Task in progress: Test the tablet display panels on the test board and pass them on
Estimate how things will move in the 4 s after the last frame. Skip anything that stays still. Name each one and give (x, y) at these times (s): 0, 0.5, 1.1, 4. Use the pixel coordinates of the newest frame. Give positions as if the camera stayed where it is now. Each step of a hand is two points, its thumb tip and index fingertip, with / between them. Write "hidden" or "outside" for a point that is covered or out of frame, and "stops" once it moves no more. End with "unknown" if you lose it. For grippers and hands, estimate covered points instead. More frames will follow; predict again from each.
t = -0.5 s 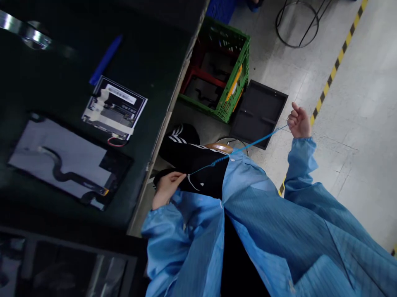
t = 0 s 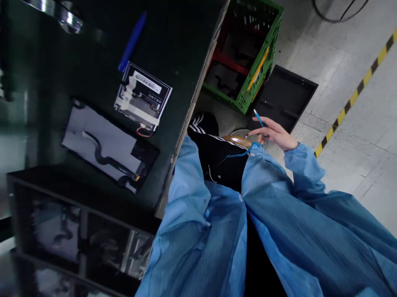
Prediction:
blue anti-static strap with coiled cord: (251, 147) (246, 147) (237, 148) (221, 146)
right hand: (259, 130)/(253, 122) (232, 116)/(230, 127) (217, 113)/(213, 116) (172, 176)/(177, 180)

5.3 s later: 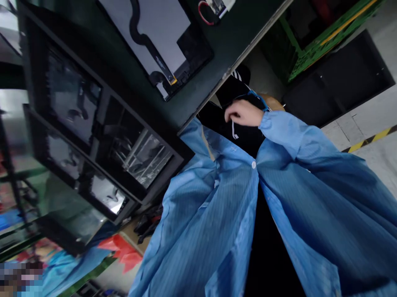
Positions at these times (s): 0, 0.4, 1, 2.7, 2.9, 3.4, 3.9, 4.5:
tablet display panel with flex cable: (158, 37) (158, 37) (158, 37) (158, 37) (158, 37) (158, 37) (158, 37) (146, 11)
blue anti-static strap with coiled cord: (261, 99) (263, 89) hidden (383, 73) outside hidden hidden hidden
right hand: (230, 113)/(224, 118) (238, 113)/(238, 117) (269, 85)/(271, 93) unknown

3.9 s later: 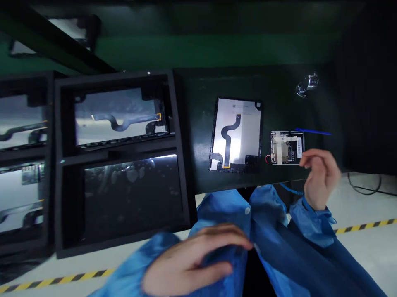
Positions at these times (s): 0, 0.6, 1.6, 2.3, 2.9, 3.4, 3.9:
left hand: (236, 261)/(261, 239) (234, 145)/(225, 141) (262, 147)/(259, 149) (264, 147)/(261, 150) (263, 146)/(261, 151) (265, 147)/(262, 152) (232, 120)/(228, 95)
right hand: (315, 156)/(300, 157) (280, 147)/(275, 146) (277, 153)/(274, 146) (277, 153)/(273, 147) (277, 153)/(273, 146) (277, 154)/(268, 148) (275, 156)/(265, 151)

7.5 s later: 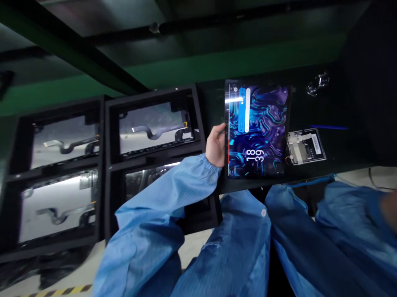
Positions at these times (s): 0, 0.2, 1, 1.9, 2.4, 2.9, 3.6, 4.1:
tablet display panel with flex cable: (256, 129) (255, 133) (256, 133) (261, 136) (261, 147) (266, 141) (262, 152) (264, 153)
left hand: (226, 123)/(242, 120) (227, 123)/(244, 122) (224, 130)/(238, 120) (223, 140)/(228, 131) (235, 144)/(237, 142) (228, 141)/(236, 132) (232, 134)/(246, 125) (230, 137)/(245, 130)

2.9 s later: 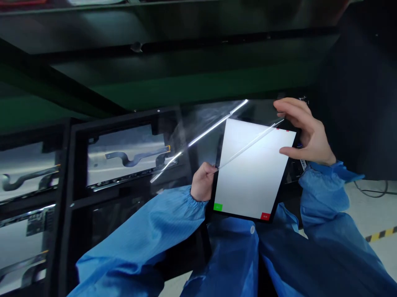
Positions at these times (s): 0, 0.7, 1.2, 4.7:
tablet display panel with flex cable: (253, 169) (249, 174) (251, 174) (224, 143)
left hand: (215, 167)/(223, 157) (219, 158)/(234, 147) (218, 159)/(233, 150) (201, 149)/(198, 144)
right hand: (278, 149)/(271, 108) (270, 112)/(253, 121) (267, 117)/(253, 120) (277, 172)/(282, 173)

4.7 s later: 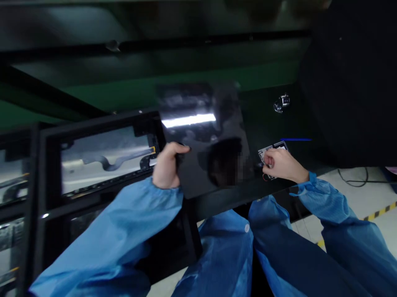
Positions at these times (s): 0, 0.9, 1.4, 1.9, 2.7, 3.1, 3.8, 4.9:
tablet display panel with flex cable: (205, 139) (174, 67) (128, 78) stops
tablet display panel with flex cable: (87, 224) (116, 231) (129, 234) hidden (234, 164) (233, 159) (217, 160) (211, 160)
blue plastic pry stick: (297, 139) (297, 139) (297, 139) (297, 139) (297, 139) (297, 139) (283, 185) (300, 168)
left hand: (185, 147)/(182, 142) (171, 74)/(177, 65) (140, 222)/(136, 188) outside/(84, 259) (217, 167)/(232, 167) (217, 163)/(233, 161) (221, 146)/(227, 153) (225, 150)/(223, 155)
right hand: (265, 167)/(269, 167) (278, 103)/(289, 83) unknown

